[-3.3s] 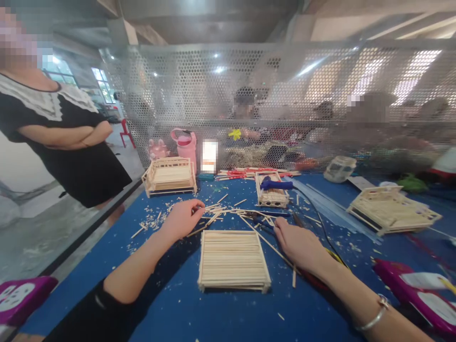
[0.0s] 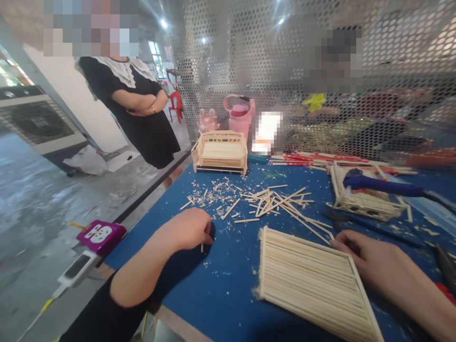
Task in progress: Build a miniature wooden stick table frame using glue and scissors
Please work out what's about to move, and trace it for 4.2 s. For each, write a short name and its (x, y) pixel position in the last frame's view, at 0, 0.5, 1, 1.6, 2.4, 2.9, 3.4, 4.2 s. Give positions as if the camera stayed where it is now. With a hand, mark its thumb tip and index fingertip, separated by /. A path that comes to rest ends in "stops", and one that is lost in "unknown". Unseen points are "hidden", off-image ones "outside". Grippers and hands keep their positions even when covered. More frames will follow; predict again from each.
short wooden stick: (202, 244) (197, 236) (242, 204) (264, 212) (266, 214) stops
left hand: (210, 242)/(205, 243) (197, 237)/(206, 228) (245, 204)/(249, 207) (268, 213)/(271, 211) (267, 230)/(273, 227) (269, 229)/(273, 225) stops
right hand: (329, 240)/(335, 253) (333, 244)/(334, 253) (336, 245)/(335, 251) (331, 243)/(332, 250) (351, 302)/(362, 330) (340, 313)/(328, 299) (337, 312)/(330, 308) (343, 331)/(340, 322)

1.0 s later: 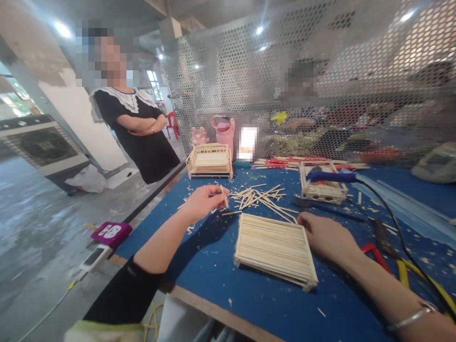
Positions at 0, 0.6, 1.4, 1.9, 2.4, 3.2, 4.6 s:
flat wooden stick tabletop frame: (274, 249) (274, 249) (266, 243) (270, 247) (270, 245) (272, 245) (271, 241)
short wooden stick: (224, 197) (241, 202) stops
left hand: (226, 196)/(229, 198) (242, 201)/(246, 201) (242, 214)/(248, 212) (244, 213)/(249, 212) (244, 212)/(248, 209) (245, 212)/(247, 210) (242, 210)/(245, 212)
right hand: (300, 224)/(301, 231) (296, 223)/(299, 230) (297, 254)/(308, 275) (292, 265)/(292, 263) (290, 264)/(293, 269) (297, 280)/(298, 277) (264, 194)/(265, 192)

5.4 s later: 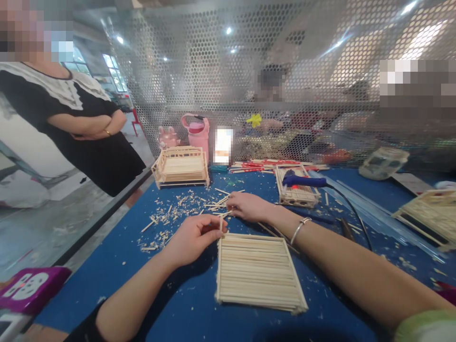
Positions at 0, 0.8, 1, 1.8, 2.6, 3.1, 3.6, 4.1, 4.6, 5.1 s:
short wooden stick: hidden hidden hidden (294, 227) (290, 231) (290, 230) (290, 232) (283, 233) stops
right hand: (232, 214)/(227, 213) (238, 208)/(232, 212) (237, 207)/(237, 211) (290, 231)/(284, 231) (285, 234)/(280, 237) (284, 235)/(278, 234) (285, 236)/(281, 240) (280, 238)/(276, 243) stops

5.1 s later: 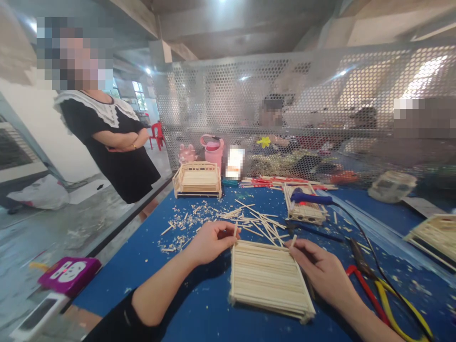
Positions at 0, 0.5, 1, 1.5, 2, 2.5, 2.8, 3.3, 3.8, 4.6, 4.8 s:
flat wooden stick tabletop frame: (269, 278) (269, 278) (269, 278) (268, 276) (267, 294) stops
short wooden stick: (235, 230) (228, 211) (234, 221) (228, 224) (223, 216) (215, 211) (219, 221) (280, 210) (214, 199) (211, 223) (208, 222)
short wooden stick: (293, 242) (299, 234) (301, 228) (301, 235) (282, 245) hidden hidden hidden hidden hidden hidden
left hand: (238, 240)/(240, 238) (233, 215)/(231, 225) (245, 240)/(232, 232) (235, 248)/(227, 233) (230, 215)/(228, 224) (220, 209)/(213, 222) (230, 221)/(220, 232) (304, 218)/(293, 223) (219, 200)/(214, 204) (215, 227)/(215, 228) (209, 225)/(208, 224)
right hand: (289, 245)/(285, 248) (293, 240)/(288, 242) (309, 236)/(303, 236) (312, 242)/(306, 248) (282, 249)/(285, 263) (271, 207)/(267, 210) (304, 245)/(319, 258) (282, 186)/(272, 181) (299, 229)/(299, 231) (301, 245)/(309, 253) (303, 243)/(309, 256)

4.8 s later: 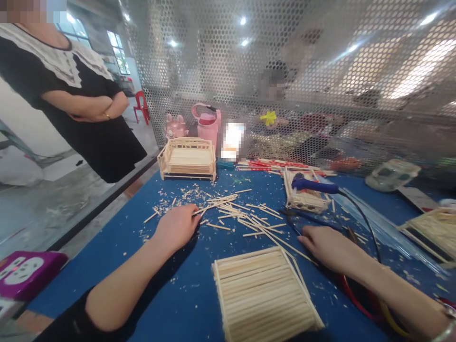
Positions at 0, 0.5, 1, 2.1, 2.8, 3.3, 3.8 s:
short wooden stick: hidden hidden hidden hidden hidden (298, 234) (319, 268)
long wooden stick: (232, 195) (214, 197) (205, 189) hidden hidden hidden hidden
left hand: (199, 215)/(198, 213) (194, 206)/(193, 212) (185, 200)/(185, 206) (200, 213)/(205, 212) (200, 211)/(199, 211) (216, 284)/(209, 259) (250, 333)/(222, 261)
right hand: (300, 235)/(305, 247) (276, 216)/(265, 206) (292, 250)/(284, 240) (247, 223)/(247, 226) (247, 219)/(250, 222) (289, 236)/(292, 244) (317, 272)/(317, 273)

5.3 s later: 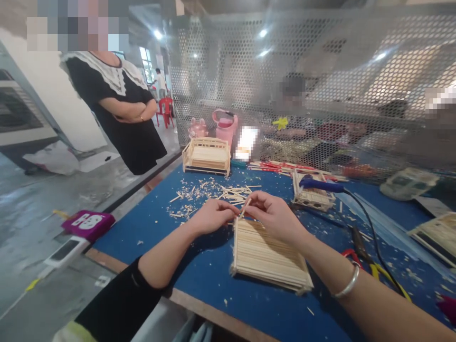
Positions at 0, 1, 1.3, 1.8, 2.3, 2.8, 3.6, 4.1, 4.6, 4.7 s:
scissors with red and yellow handles: (363, 258) (363, 258) (363, 258) (363, 258) (363, 258) (363, 258) (363, 254) (359, 255) (365, 263) (349, 250)
right hand: (244, 208)/(245, 210) (244, 211)/(243, 213) (246, 211)/(244, 215) (243, 211)/(244, 215) (242, 209)/(242, 213) (290, 199)/(288, 194) (353, 260)/(357, 270) (368, 272)/(377, 289) (358, 275)/(349, 246) (354, 274)/(341, 247)

